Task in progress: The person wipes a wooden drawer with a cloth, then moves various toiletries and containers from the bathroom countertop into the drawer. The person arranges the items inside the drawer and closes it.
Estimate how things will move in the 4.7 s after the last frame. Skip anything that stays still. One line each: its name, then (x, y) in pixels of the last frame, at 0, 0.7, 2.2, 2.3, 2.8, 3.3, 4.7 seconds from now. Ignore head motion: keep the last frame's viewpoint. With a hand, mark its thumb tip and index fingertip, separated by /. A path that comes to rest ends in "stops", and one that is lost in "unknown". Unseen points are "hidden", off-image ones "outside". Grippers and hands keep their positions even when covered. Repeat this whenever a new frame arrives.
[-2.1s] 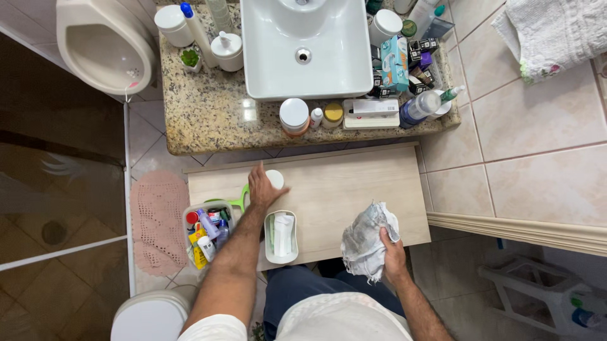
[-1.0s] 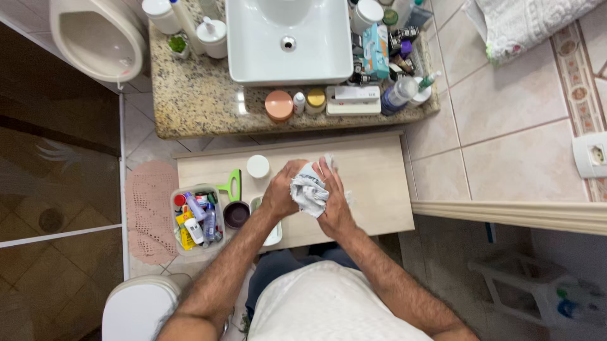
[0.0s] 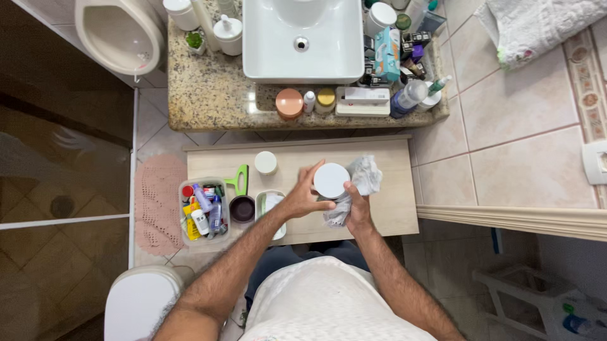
grey-white cleaning cloth: (355, 187) (350, 208) (313, 176) (307, 185) (323, 189) (366, 232) (370, 206)
wide white jar with white lid: (331, 181) (300, 163) (295, 162) stops
peach-lidded jar: (289, 103) (289, 103) hidden hidden (304, 177) (307, 190) (299, 182)
small white bottle: (309, 101) (309, 101) (309, 101) (309, 101) (309, 101) (309, 101) (328, 131)
left hand: (334, 207)/(322, 162) (298, 176)/(304, 155) (316, 196)/(312, 161) (316, 207)/(310, 169) (320, 202)/(311, 173) (307, 205)/(302, 178) (334, 137)/(326, 124)
right hand: (348, 184)/(349, 171) (350, 197)/(344, 191) (310, 189)/(313, 165) (300, 199)/(307, 165) (308, 206)/(310, 180) (383, 212)/(368, 208) (405, 193)/(381, 182)

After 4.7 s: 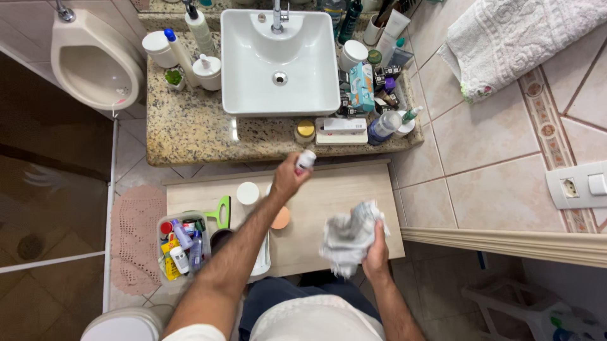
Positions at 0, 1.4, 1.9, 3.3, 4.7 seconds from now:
grey-white cleaning cloth: (349, 238) (344, 257) (352, 255) (340, 207) (352, 239)
small white bottle: (304, 162) (292, 236) hidden hidden (278, 233)
gold-lidded jar: (304, 130) (304, 130) (304, 130) hidden (343, 218)
left hand: (310, 170)/(301, 157) (290, 241)/(290, 232) (277, 236)/(279, 226) (337, 229)/(344, 205) (338, 241)/(332, 203)
right hand: (381, 224)/(358, 213) (345, 238)/(342, 237) (356, 239)/(349, 239) (337, 218)/(338, 191) (357, 200)/(339, 205)

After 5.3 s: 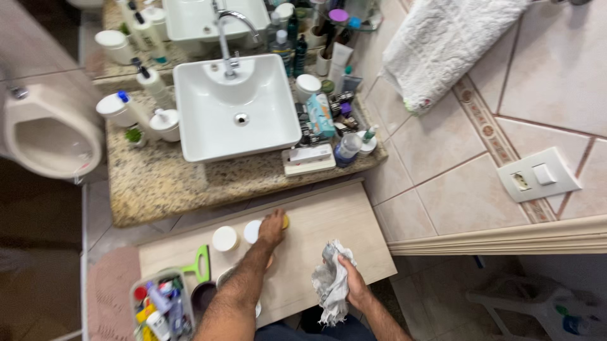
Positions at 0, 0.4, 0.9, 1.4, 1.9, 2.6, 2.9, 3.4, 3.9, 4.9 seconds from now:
grey-white cleaning cloth: (332, 281) (355, 278) (338, 273) (297, 286) (295, 275) (308, 240) (320, 217) (311, 222) (310, 235) (295, 293)
clear plastic container: (350, 144) (350, 144) (350, 144) (350, 144) (352, 148) (338, 210) (330, 229) (318, 232) (307, 234) (312, 251)
left hand: (280, 234)/(282, 213) (285, 226)/(282, 206) (326, 268)/(319, 248) (295, 272)/(293, 265) (291, 266)/(291, 261) (302, 238)/(303, 231) (312, 225)/(315, 212) (304, 223)/(310, 226) (287, 228)/(306, 219) (295, 291)/(288, 280)
right hand: (341, 255)/(327, 257) (369, 256)/(350, 254) (343, 252)/(325, 253) (324, 257)/(321, 251) (351, 166)/(375, 142) (349, 227)/(341, 195) (335, 247)/(332, 215) (315, 249)/(322, 222) (315, 254)/(322, 220) (309, 266)/(314, 239)

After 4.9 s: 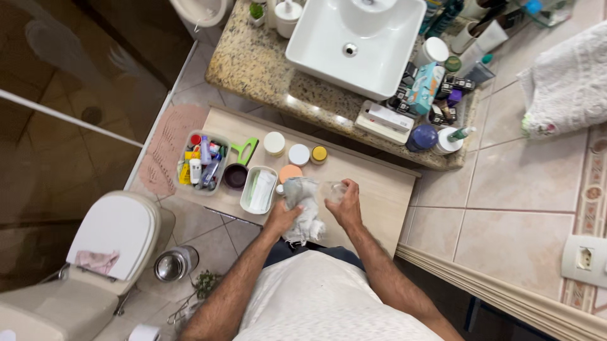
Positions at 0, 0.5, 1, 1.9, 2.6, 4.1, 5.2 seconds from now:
grey-white cleaning cloth: (303, 210) (238, 221) (292, 203) (416, 263) (419, 201) (381, 201) (387, 253)
clear plastic container: (335, 192) (309, 175) (310, 169) stops
dark blue jar: (422, 137) (422, 137) (422, 137) (443, 134) (397, 210) (365, 204) (333, 171)
left hand: (304, 208)/(303, 199) (241, 222)/(239, 217) (293, 200)/(293, 192) (440, 153)/(442, 118) (401, 229)/(405, 195) (374, 231)/(365, 189) (330, 180)/(338, 158)
right hand: (326, 200)/(345, 182) (307, 183)/(313, 161) (318, 174)/(302, 176) (430, 262)/(422, 256) (419, 219)/(423, 202) (392, 195)/(371, 187) (406, 235)/(393, 233)

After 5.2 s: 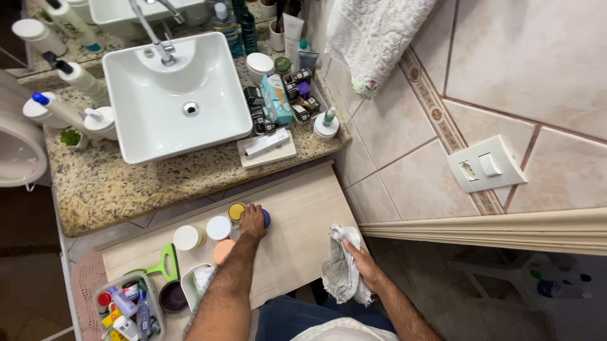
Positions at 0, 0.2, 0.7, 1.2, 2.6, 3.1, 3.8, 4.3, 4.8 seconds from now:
grey-white cleaning cloth: (344, 266) (351, 259) (369, 254) (372, 207) (347, 245) (367, 255) (339, 252) (349, 233) (382, 243)
small green spray bottle: (328, 117) (328, 117) (336, 110) (334, 187) (290, 222) (272, 206) (250, 247) hidden hidden
left hand: (264, 231)/(258, 207) (296, 210)/(284, 187) (349, 114)/(342, 101) (348, 198)/(345, 191) (291, 229)/(294, 223) (276, 213)/(271, 205) (244, 251)/(243, 247) (326, 170)/(311, 149) (345, 130)/(331, 106)
right hand: (346, 240)/(338, 243) (361, 234)/(348, 234) (385, 229)/(368, 227) (396, 203)/(375, 193) (368, 218)/(344, 213) (389, 230)/(366, 223) (352, 225)/(332, 224) (377, 208)/(350, 207) (404, 228)/(385, 224)

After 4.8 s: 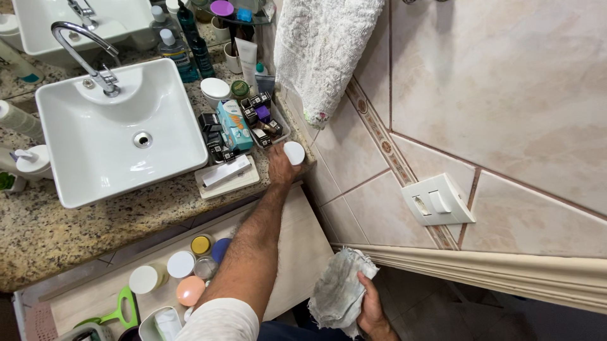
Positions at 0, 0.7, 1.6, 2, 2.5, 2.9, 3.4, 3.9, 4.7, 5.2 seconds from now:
grey-white cleaning cloth: (340, 290) (279, 305) outside (304, 313) (297, 315) (324, 315) (310, 314) outside outside outside
small white jar with white lid: (293, 153) hidden hidden (288, 314) (257, 262) (237, 232) (237, 237) stops
left hand: (300, 164)/(282, 142) (295, 328)/(287, 295) (286, 336)/(277, 316) outside/(259, 306) (264, 281)/(243, 257) (243, 244)/(227, 225) (280, 280)/(291, 274) outside outside outside
right hand: (361, 273)/(343, 267) (285, 327)/(283, 289) outside/(254, 326) (282, 287)/(278, 300) (311, 290)/(298, 291) (336, 295)/(322, 296) (317, 296)/(302, 302) outside outside outside

